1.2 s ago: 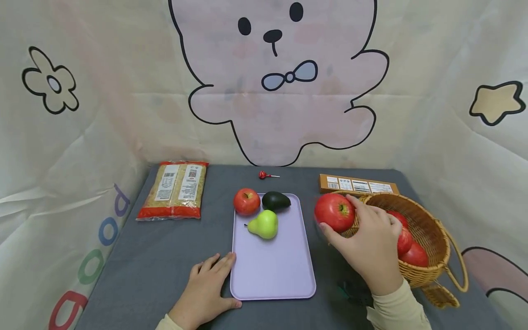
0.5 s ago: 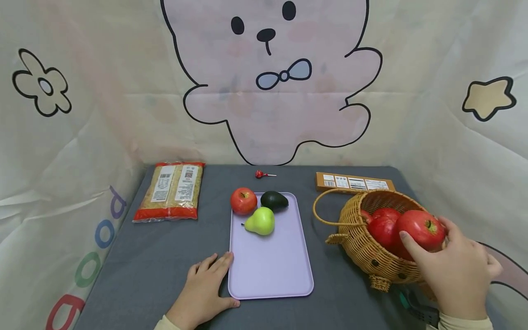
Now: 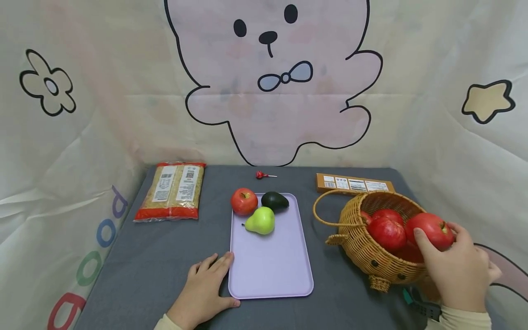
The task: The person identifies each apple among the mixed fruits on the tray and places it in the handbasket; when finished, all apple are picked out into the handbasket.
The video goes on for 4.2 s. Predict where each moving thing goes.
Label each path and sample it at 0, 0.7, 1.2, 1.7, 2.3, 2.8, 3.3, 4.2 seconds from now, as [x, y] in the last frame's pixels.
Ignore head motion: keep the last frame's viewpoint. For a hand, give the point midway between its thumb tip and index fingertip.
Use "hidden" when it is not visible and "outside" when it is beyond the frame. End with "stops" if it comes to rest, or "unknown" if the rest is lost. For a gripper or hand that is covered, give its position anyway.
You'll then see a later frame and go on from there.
large red apple: [429, 232] [420, 222] [411, 224] stops
orange-red apple: [244, 202] [244, 202] [244, 202] [244, 202] [244, 202] [244, 202] [241, 201] [231, 191]
right hand: [444, 229] [433, 217] [427, 223] [428, 226] [421, 199] [318, 187] [247, 200] [232, 192]

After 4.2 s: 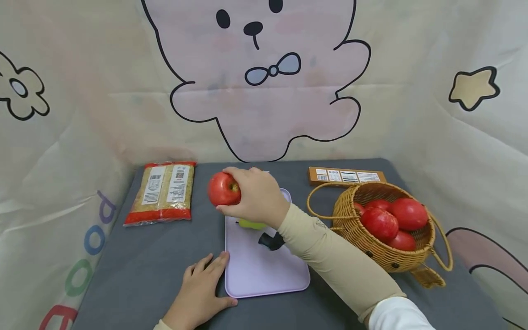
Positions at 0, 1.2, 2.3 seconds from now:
orange-red apple: [224, 190] [377, 185] hidden
right hand: [225, 191] [383, 182] unknown

